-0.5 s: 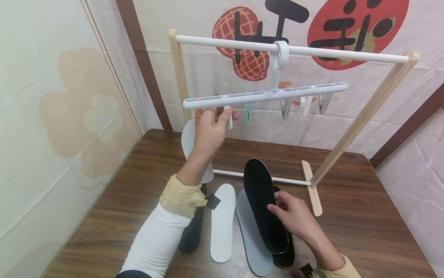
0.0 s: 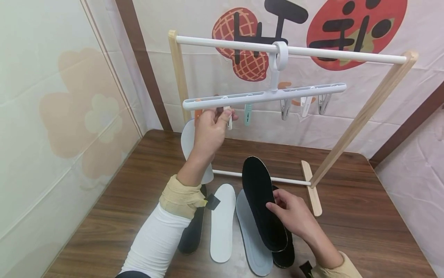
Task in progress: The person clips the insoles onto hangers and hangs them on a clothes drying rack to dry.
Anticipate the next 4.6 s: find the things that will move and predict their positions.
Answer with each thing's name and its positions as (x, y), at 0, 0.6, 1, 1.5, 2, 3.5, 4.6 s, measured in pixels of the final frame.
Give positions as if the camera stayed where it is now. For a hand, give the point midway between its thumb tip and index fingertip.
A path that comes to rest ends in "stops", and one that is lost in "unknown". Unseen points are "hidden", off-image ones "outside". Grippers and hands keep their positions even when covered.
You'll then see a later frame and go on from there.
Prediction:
black insole: (264, 204) (260, 200) (257, 198) (254, 197) (251, 193) (244, 186) (241, 180)
right hand: (260, 201) (257, 197) (254, 196) (251, 194) (248, 193) (242, 187) (240, 181)

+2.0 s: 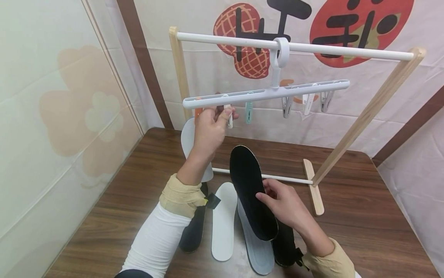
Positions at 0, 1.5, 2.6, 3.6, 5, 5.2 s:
black insole: (253, 192) (245, 185) (243, 178) (240, 172) (238, 168) (239, 168)
right hand: (250, 191) (243, 186) (242, 179) (238, 174) (237, 169) (236, 169)

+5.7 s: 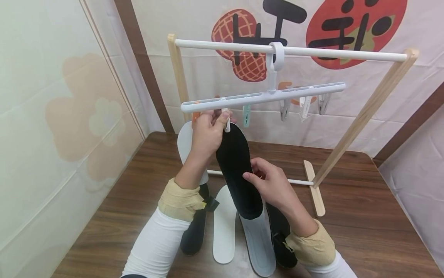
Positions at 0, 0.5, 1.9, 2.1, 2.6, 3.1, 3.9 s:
black insole: (238, 171) (237, 169) (232, 157) (234, 159) (236, 158) (232, 157) (232, 157)
left hand: (219, 106) (217, 106) (219, 109) (220, 112) (221, 122) (218, 135) (215, 142)
right hand: (236, 171) (236, 172) (258, 186) (264, 189) (272, 196) (275, 204) (281, 212)

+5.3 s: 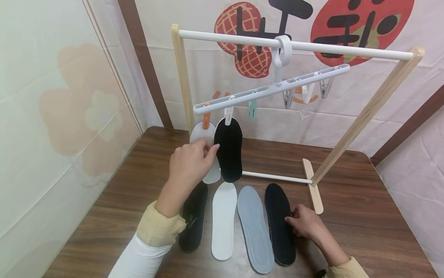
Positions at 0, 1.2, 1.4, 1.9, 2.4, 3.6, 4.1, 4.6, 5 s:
black insole: (280, 224) (277, 224) (278, 224) (280, 222) (280, 220) (275, 214) (272, 210) (271, 208) (270, 205)
left hand: (205, 150) (226, 135) (229, 134) (234, 129) (238, 124) (243, 117) (243, 110) (247, 102) (249, 103)
right hand: (279, 216) (275, 217) (275, 217) (278, 215) (277, 213) (273, 208) (270, 204) (268, 203) (267, 200)

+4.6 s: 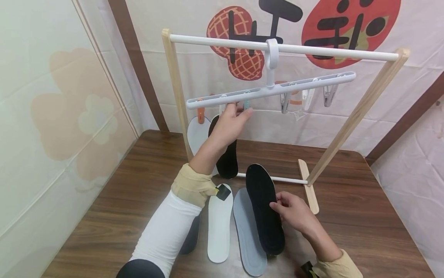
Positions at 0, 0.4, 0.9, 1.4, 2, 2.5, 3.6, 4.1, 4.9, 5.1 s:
black insole: (265, 209) (264, 206) (261, 201) (260, 196) (258, 191) (258, 186) (256, 175) (255, 172) stops
right hand: (263, 204) (262, 201) (259, 196) (259, 192) (258, 187) (257, 182) (257, 173) (255, 169) stops

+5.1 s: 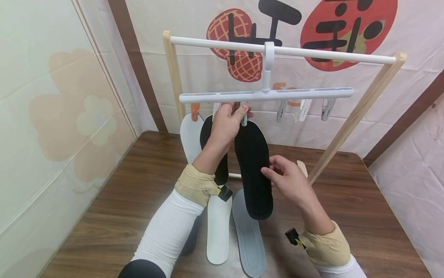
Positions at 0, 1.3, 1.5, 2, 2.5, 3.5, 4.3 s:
black insole: (253, 170) (250, 166) (250, 167) (249, 166) (248, 166) (248, 159) (246, 160)
right hand: (254, 168) (251, 165) (251, 165) (250, 166) (248, 166) (259, 165) (293, 145)

